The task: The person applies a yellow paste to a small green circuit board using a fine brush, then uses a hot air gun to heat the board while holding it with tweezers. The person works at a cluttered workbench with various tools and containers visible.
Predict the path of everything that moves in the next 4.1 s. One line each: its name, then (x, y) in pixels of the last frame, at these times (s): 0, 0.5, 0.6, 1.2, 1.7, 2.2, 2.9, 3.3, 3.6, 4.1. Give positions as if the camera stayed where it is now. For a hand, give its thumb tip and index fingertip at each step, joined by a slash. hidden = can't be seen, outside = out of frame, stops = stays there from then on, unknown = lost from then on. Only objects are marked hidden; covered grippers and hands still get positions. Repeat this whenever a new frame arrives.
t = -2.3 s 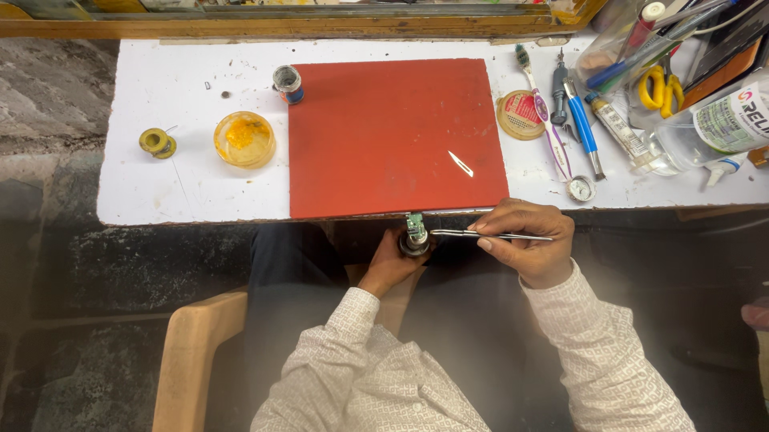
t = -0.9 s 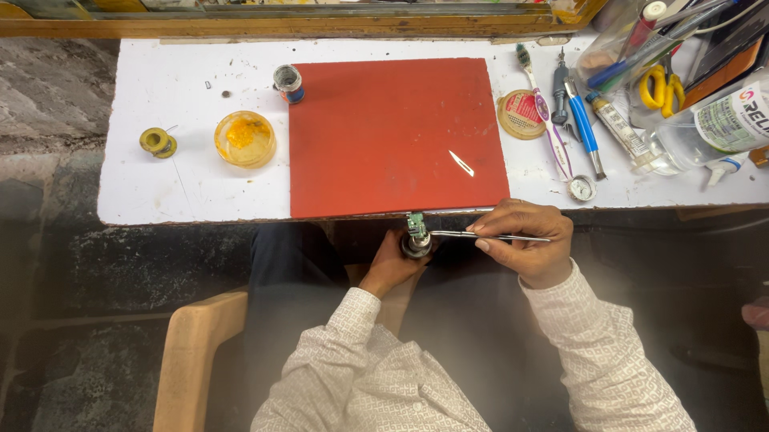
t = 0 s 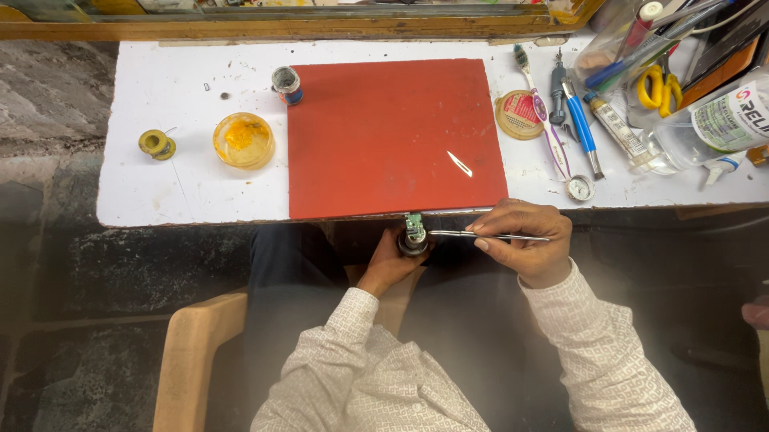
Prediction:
curved metal tweezers: (490, 235) (491, 235) (491, 235) (491, 235) (492, 236) (492, 236) (537, 242) (605, 274) (563, 273) (556, 296)
hot air gun: (413, 242) (413, 241) (413, 241) (412, 243) (414, 241) (411, 242) (400, 253) (383, 258) (382, 265) (512, 301)
left hand: (434, 248)/(422, 233) (432, 247)/(421, 234) (433, 247)/(423, 234) (433, 252)/(423, 237) (435, 248)/(426, 234) (432, 248)/(418, 232) (425, 264)/(415, 242) (420, 268)/(394, 254) (421, 273)/(406, 270) (539, 311)/(522, 286)
right hand: (480, 241)/(481, 232) (480, 241)/(481, 232) (480, 241)/(481, 232) (480, 242)/(482, 231) (480, 242)/(482, 232) (481, 243)/(482, 232) (526, 250)/(531, 233) (599, 269)/(600, 248) (563, 272)/(547, 253) (522, 321)/(542, 302)

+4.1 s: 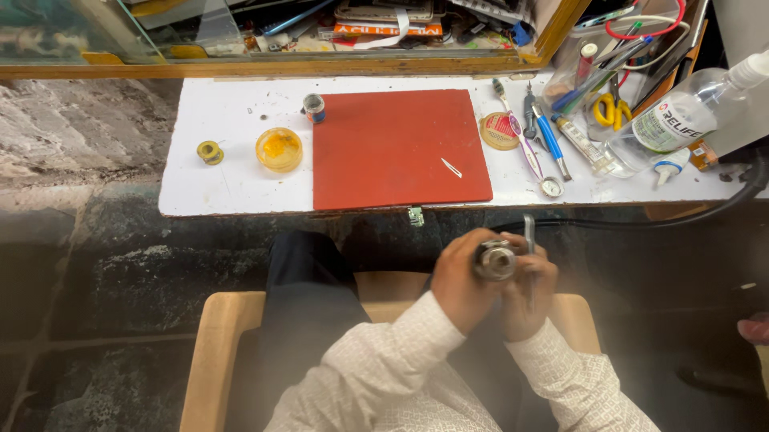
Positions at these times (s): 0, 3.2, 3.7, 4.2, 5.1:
curved metal tweezers: (530, 254) hidden (449, 282) (460, 273) (468, 266)
left hand: (517, 266)/(502, 246) (345, 275)/(342, 272) (337, 255)/(338, 250) stops
right hand: (504, 277)/(519, 261) (700, 264)/(717, 266) (447, 287)/(438, 268) (452, 272)/(445, 255) (453, 261)/(453, 252)

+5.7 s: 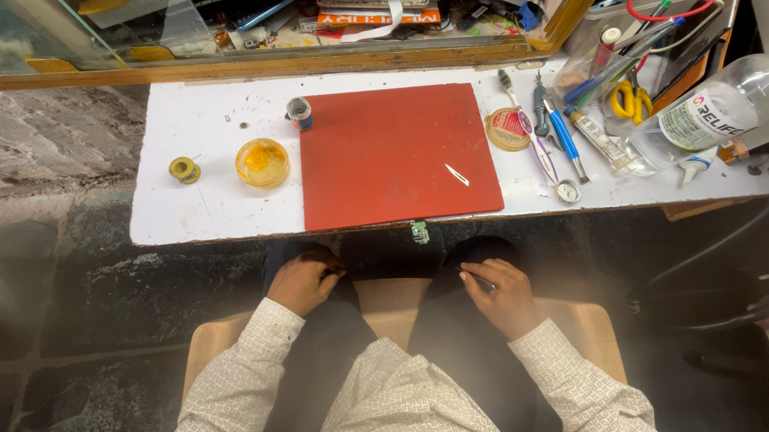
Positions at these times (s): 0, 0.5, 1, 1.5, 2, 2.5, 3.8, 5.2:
curved metal tweezers: (481, 281) (481, 281) (479, 281) (479, 282) (479, 281) (479, 281) hidden (634, 231)
right hand: (463, 275)/(464, 266) (463, 275)/(463, 267) (462, 275)/(463, 268) (461, 276)/(462, 269) (462, 276)/(463, 269) (461, 275)/(462, 268) outside (726, 179)/(661, 178)

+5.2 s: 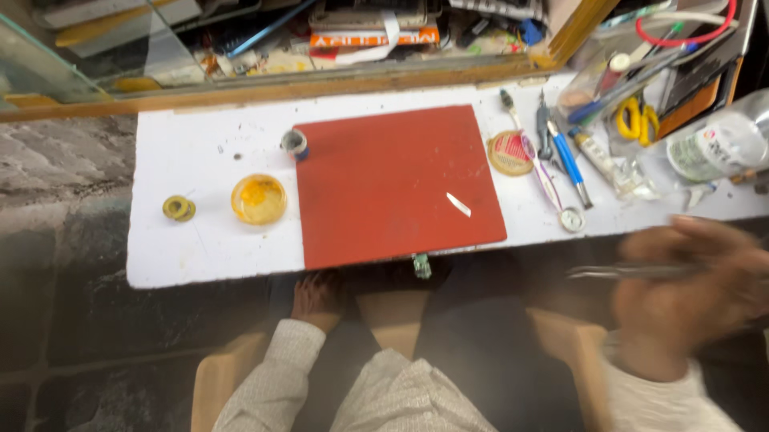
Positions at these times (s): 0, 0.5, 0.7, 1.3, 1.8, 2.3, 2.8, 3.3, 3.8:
curved metal tweezers: (637, 272) (488, 275) (490, 276) (474, 274) (469, 270) (469, 269) (475, 258) (453, 230) (475, 257)
small green circuit board: (422, 266) (422, 266) (422, 266) (422, 266) (422, 272) (426, 270) (417, 251) (397, 219) (400, 219)
left hand: (341, 292)/(339, 276) (374, 310)/(357, 298) (375, 309)/(364, 300) (373, 304)/(365, 297) (394, 320)/(394, 309) (384, 265)/(378, 260) (379, 263)/(374, 255) (397, 244)/(387, 189) (396, 241)/(394, 190)
right hand: (733, 228)/(666, 218) (508, 284)/(495, 275) (499, 278)/(491, 268) (477, 274)/(473, 265) (473, 267)/(477, 261) (476, 267)/(481, 260) (479, 253)/(483, 246) (450, 225)/(453, 219) (476, 263)/(481, 246)

